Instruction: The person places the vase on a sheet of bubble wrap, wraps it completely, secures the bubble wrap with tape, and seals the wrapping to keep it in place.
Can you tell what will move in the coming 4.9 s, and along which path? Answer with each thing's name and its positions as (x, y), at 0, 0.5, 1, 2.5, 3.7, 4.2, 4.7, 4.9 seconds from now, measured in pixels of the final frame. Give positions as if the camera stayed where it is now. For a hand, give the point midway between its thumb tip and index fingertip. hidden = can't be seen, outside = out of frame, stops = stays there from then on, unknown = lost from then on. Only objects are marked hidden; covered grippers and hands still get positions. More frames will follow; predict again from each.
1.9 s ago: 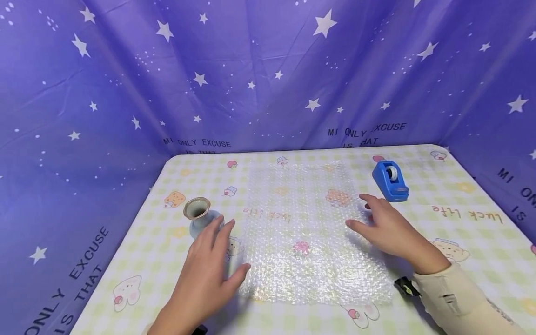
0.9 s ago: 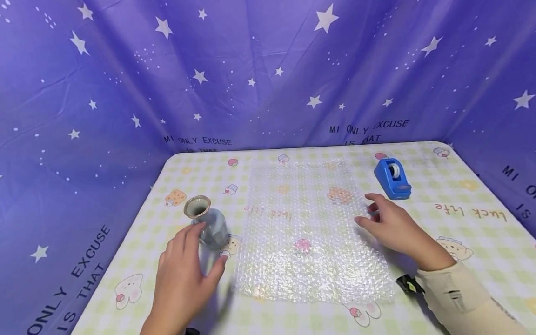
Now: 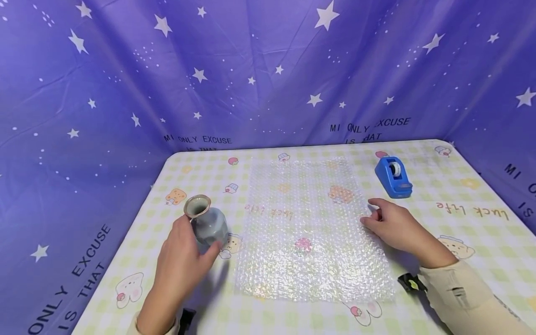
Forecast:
pale blue-green ceramic vase: (207, 222) (207, 220) (206, 220) (212, 218) (249, 223) (266, 225) (282, 231) (288, 233)
left hand: (210, 229) (218, 221) (220, 222) (221, 223) (251, 229) (268, 231) (283, 234) (288, 236)

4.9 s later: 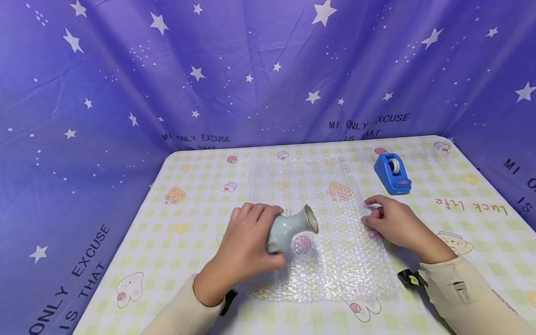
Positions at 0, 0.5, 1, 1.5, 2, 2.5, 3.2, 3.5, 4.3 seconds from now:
pale blue-green ceramic vase: (287, 231) (302, 238) (313, 252) (321, 263) (327, 269) (328, 273) (335, 276) stops
left hand: (287, 234) (303, 243) (313, 254) (319, 264) (324, 270) (325, 272) (331, 275) stops

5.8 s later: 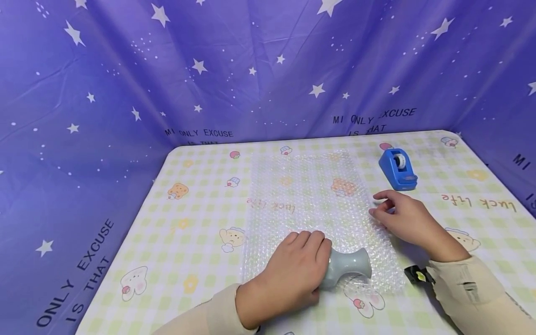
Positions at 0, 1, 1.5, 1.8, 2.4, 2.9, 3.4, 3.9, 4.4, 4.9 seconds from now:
pale blue-green ceramic vase: (338, 266) (336, 263) (335, 263) (334, 260) (333, 258) (330, 254) (326, 249) (323, 248) stops
left hand: (326, 264) (325, 260) (325, 260) (323, 260) (324, 255) (323, 247) (320, 244) (318, 242) stops
right hand: (379, 205) (369, 210) (352, 233) (343, 245) (341, 252) (336, 251) (333, 256) (330, 255) (330, 250) (329, 249)

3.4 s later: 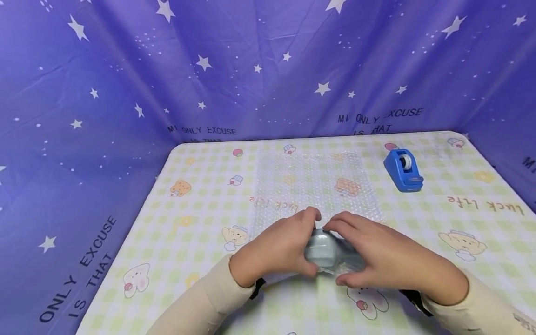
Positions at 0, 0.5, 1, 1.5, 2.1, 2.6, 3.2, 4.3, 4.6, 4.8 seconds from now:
left hand: (325, 245) (323, 243) (324, 243) (325, 240) (325, 253) (318, 254) (313, 247) (316, 242) stops
right hand: (338, 257) (335, 256) (335, 252) (334, 251) (334, 248) (335, 246) (335, 244) (334, 240) stops

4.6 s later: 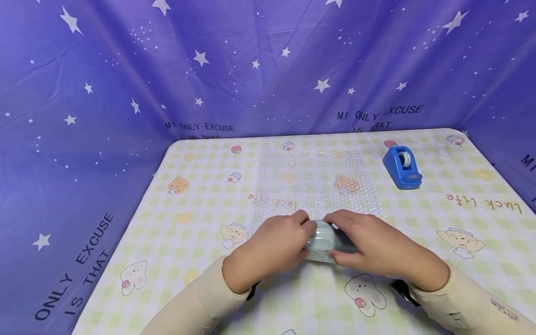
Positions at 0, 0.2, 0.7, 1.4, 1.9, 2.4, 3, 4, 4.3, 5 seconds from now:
right hand: (333, 237) (333, 237) (331, 238) (330, 237) (331, 236) (331, 235) (330, 234) (334, 227) (342, 239) (343, 246)

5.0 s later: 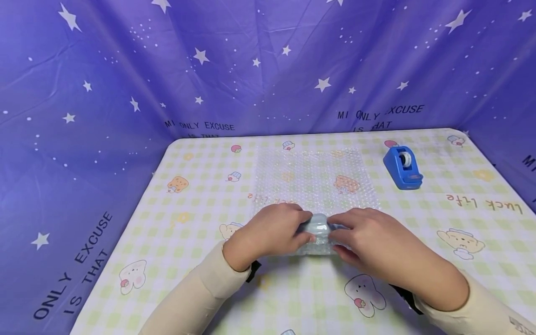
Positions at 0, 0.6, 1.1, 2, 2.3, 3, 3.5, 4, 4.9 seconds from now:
left hand: (316, 234) (318, 227) (320, 226) (319, 223) (317, 223) (317, 223) (316, 230) stops
right hand: (342, 246) (341, 246) (339, 247) (339, 244) (338, 244) (337, 238) (336, 236) (336, 232) (334, 232)

